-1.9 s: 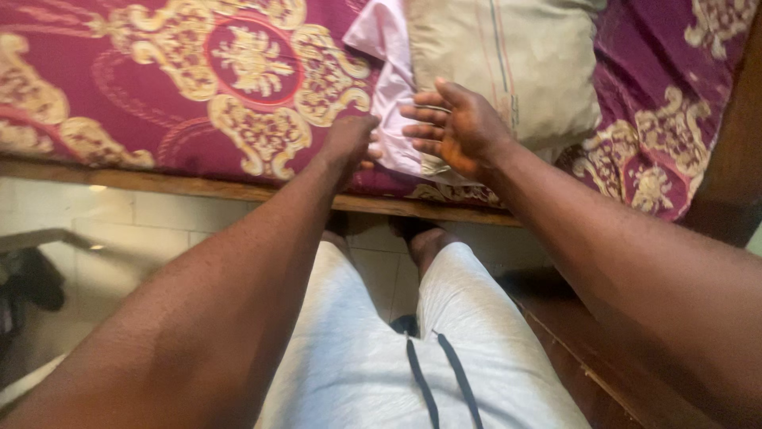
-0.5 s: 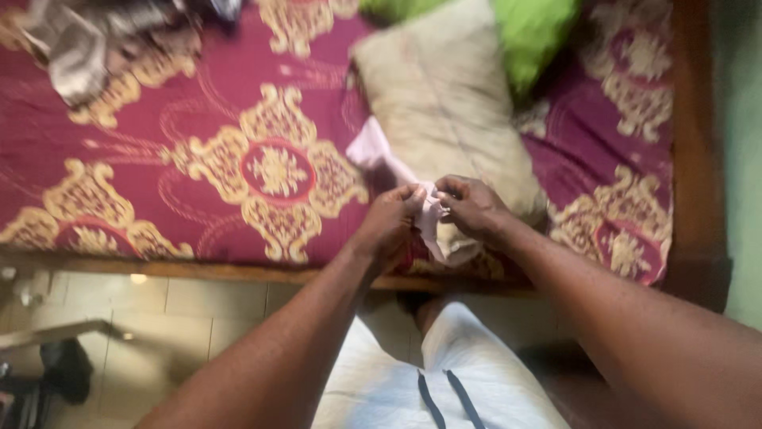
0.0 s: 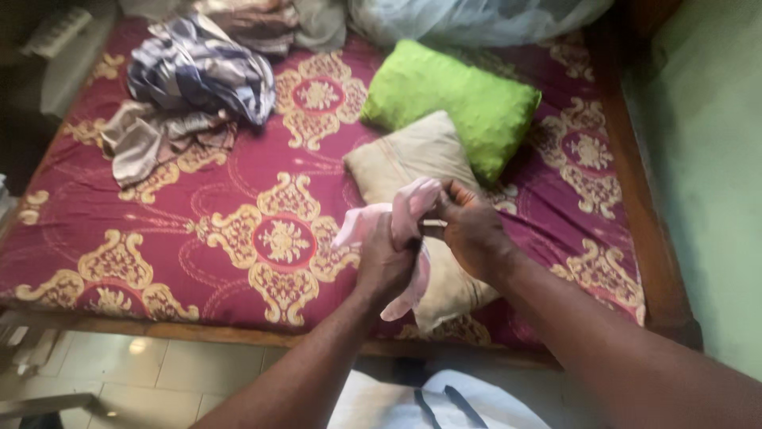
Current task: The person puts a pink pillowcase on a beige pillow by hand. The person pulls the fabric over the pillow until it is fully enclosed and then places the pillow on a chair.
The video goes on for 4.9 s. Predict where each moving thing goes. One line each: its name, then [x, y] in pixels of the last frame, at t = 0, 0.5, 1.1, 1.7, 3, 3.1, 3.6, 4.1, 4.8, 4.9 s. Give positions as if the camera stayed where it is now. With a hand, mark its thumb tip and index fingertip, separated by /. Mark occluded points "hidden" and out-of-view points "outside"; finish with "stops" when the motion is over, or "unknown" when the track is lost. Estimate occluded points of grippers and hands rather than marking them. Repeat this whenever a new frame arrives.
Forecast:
pink pillowcase: [402, 226] [396, 194] [365, 363] [383, 338] [428, 314] [422, 330] [396, 378] [411, 367] [368, 332] [363, 340]
left hand: [416, 233]/[402, 219] [336, 147]/[342, 100] [311, 271]/[320, 258] [212, 279]/[221, 273] [290, 275]/[320, 278] [289, 290]/[314, 296] [272, 322]/[287, 330] [285, 323]/[300, 340] [259, 358]/[277, 364] [262, 356]/[282, 365]
right hand: [428, 194]/[422, 192] [528, 104]/[510, 96] [420, 263]/[403, 251] [557, 268]/[563, 260] [506, 298]/[515, 290] [505, 305]/[511, 296] [477, 370]/[479, 367] [509, 276]/[519, 262] [464, 352]/[464, 346] [464, 349]/[461, 339]

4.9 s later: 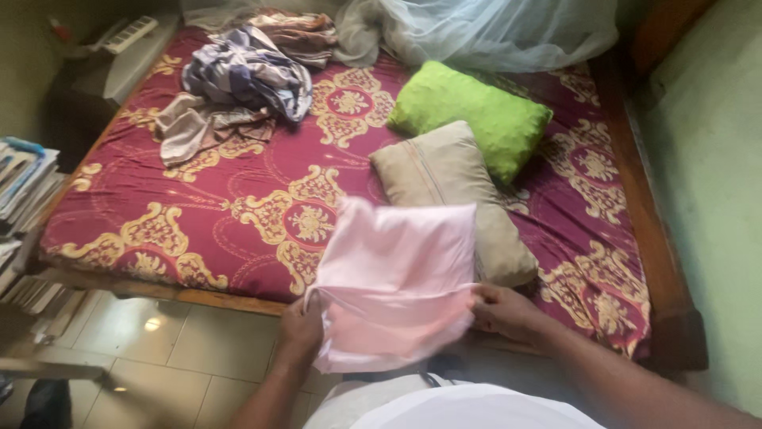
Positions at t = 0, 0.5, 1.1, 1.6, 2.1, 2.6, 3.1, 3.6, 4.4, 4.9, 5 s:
pink pillowcase: [395, 281] [377, 280] [395, 218] [430, 207] [429, 223] [443, 212] [464, 238] [472, 274] [419, 281] [426, 309] [423, 308]
beige striped pillow: [450, 191] [450, 191] [450, 191] [473, 181] [485, 190] [540, 229] [561, 262] [549, 282] [589, 275] [558, 282] [553, 283]
left hand: [316, 293]/[328, 307] [327, 255]/[328, 275] [365, 221]/[368, 239] [413, 219]/[417, 241] [416, 218]/[416, 240] [490, 211]/[500, 229] [542, 232]/[542, 240] [569, 283]/[573, 271] [370, 216]/[352, 245] [399, 219]/[405, 230] [390, 219]/[398, 227]
right hand: [469, 304]/[466, 303] [490, 298]/[489, 310] [512, 218]/[518, 224] [509, 216]/[518, 229] [536, 217]/[531, 221] [601, 246]/[591, 257] [561, 212]/[549, 232] [501, 266]/[500, 266] [639, 282]/[612, 271] [631, 272]/[589, 249] [624, 274]/[580, 249]

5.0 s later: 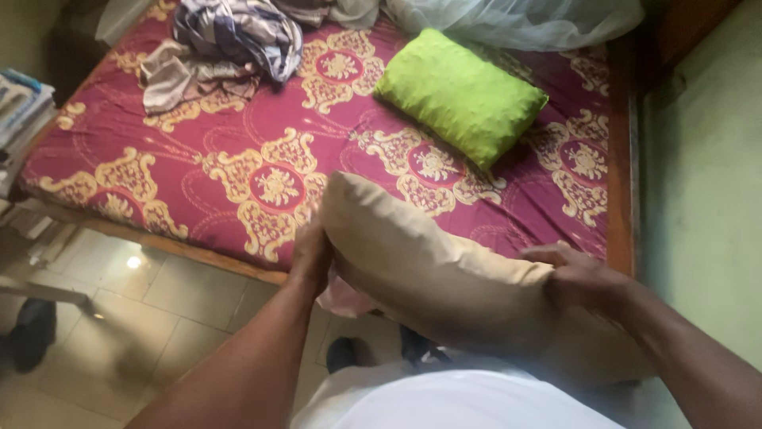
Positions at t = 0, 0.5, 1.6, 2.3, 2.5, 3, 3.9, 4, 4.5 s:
pink pillowcase: [343, 298] [321, 281] [320, 265] [349, 185] [323, 196] [335, 159] [375, 129] [377, 118] [410, 108]
beige striped pillow: [476, 292] [488, 261] [493, 257] [486, 293] [469, 274] [455, 252] [476, 219] [464, 204] [477, 208]
left hand: [318, 205]/[336, 213] [273, 217]/[283, 229] [290, 181]/[309, 196] [351, 181]/[356, 183] [387, 201]/[388, 202] [360, 208]/[350, 178] [350, 208]/[336, 204] [342, 227]/[327, 216] [329, 196]/[332, 189]
right hand: [552, 294]/[521, 260] [567, 262]/[539, 240] [587, 253]/[555, 238] [509, 264]/[484, 245] [479, 244]/[463, 236] [485, 223]/[462, 211] [514, 202]/[496, 196] [517, 193]/[509, 194] [550, 190]/[545, 191]

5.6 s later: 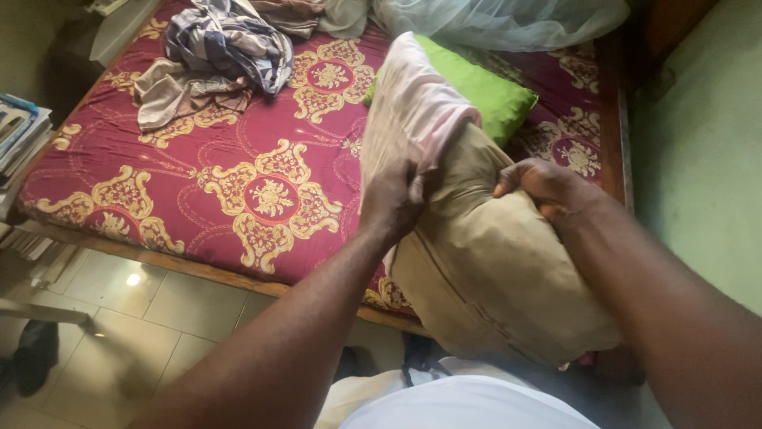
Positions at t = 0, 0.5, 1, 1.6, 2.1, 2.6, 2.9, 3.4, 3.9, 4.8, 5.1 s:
pink pillowcase: [407, 119] [424, 146] [409, 156] [371, 167] [354, 177] [372, 173] [416, 159] [457, 174] [478, 191] [469, 184] [442, 162]
beige striped pillow: [476, 220] [485, 227] [476, 233] [459, 260] [435, 249] [421, 250] [425, 247] [459, 248] [492, 233] [480, 218] [461, 207]
left hand: [422, 175]/[420, 177] [469, 249]/[473, 245] [468, 222]/[457, 215] [427, 172]/[441, 174] [434, 183]/[446, 185] [447, 195]/[434, 177] [380, 222]/[373, 209] [401, 259]/[401, 262] [411, 217]/[413, 222] [408, 161]/[411, 176] [397, 116]/[398, 130]
right hand: [500, 190]/[490, 191] [499, 180]/[491, 182] [479, 181]/[471, 184] [466, 244]/[463, 238] [487, 280]/[485, 262] [445, 200]/[441, 201] [475, 185]/[466, 184] [524, 193]/[507, 196] [577, 187]/[557, 183] [576, 195]/[543, 198] [571, 187]/[534, 197]

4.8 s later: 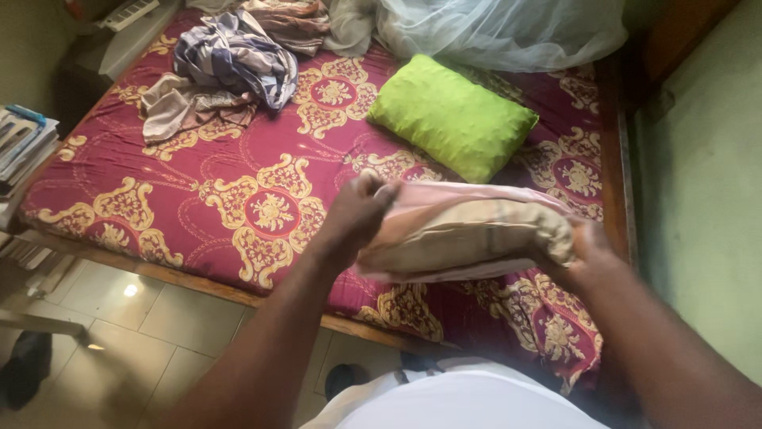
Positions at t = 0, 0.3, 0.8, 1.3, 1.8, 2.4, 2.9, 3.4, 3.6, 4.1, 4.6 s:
pink pillowcase: [458, 203] [432, 181] [420, 209] [428, 197] [378, 206] [378, 203] [387, 194] [403, 202] [413, 206] [424, 192] [429, 189]
beige striped pillow: [470, 236] [451, 225] [433, 240] [427, 212] [399, 174] [388, 166] [405, 161] [418, 170] [425, 171] [435, 163] [431, 151]
left hand: [398, 180]/[401, 195] [387, 137]/[388, 150] [381, 176]/[380, 175] [377, 123]/[371, 128] [359, 113]/[349, 115] [273, 117]/[278, 133] [283, 87]/[295, 111] [309, 114]/[309, 140] [332, 158]/[325, 162] [303, 156]/[315, 160] [332, 120]/[326, 117]
right hand: [564, 214]/[532, 217] [558, 206]/[523, 216] [499, 210]/[482, 221] [531, 194]/[522, 203] [475, 176]/[493, 182] [508, 156]/[521, 156] [520, 121]/[532, 124] [535, 128]/[544, 137] [524, 156]/[546, 137] [593, 147]/[607, 146] [573, 166]/[593, 150]

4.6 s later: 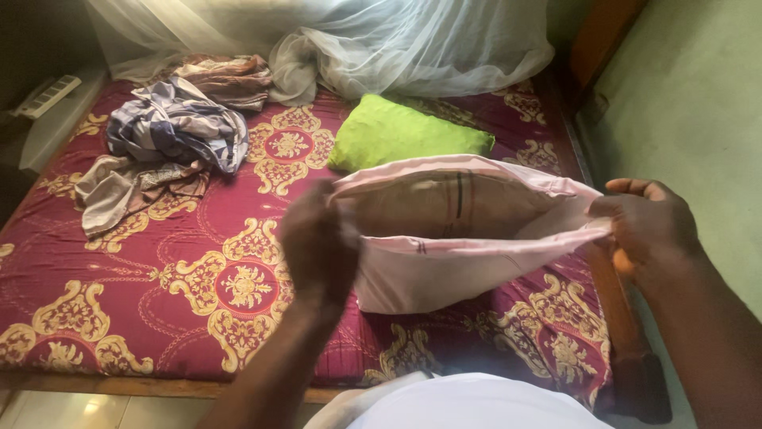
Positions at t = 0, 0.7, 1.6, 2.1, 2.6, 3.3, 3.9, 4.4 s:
pink pillowcase: [458, 253] [469, 264] [433, 287] [431, 302] [451, 294] [436, 288] [423, 297] [426, 286]
beige striped pillow: [452, 212] [468, 228] [435, 241] [427, 248] [465, 248] [462, 254] [433, 285] [432, 268]
left hand: [346, 200]/[338, 197] [417, 265]/[423, 254] [399, 315]/[399, 304] [422, 352]/[391, 362] [358, 304]/[360, 317] [329, 185]/[343, 190] [322, 234]/[323, 223] [327, 191]/[337, 193]
right hand: [595, 203]/[608, 184] [590, 243]/[597, 202] [514, 236]/[528, 204] [410, 261]/[393, 208] [421, 261]/[440, 232] [455, 260]/[451, 244] [438, 302]/[416, 260] [423, 293]/[421, 260]

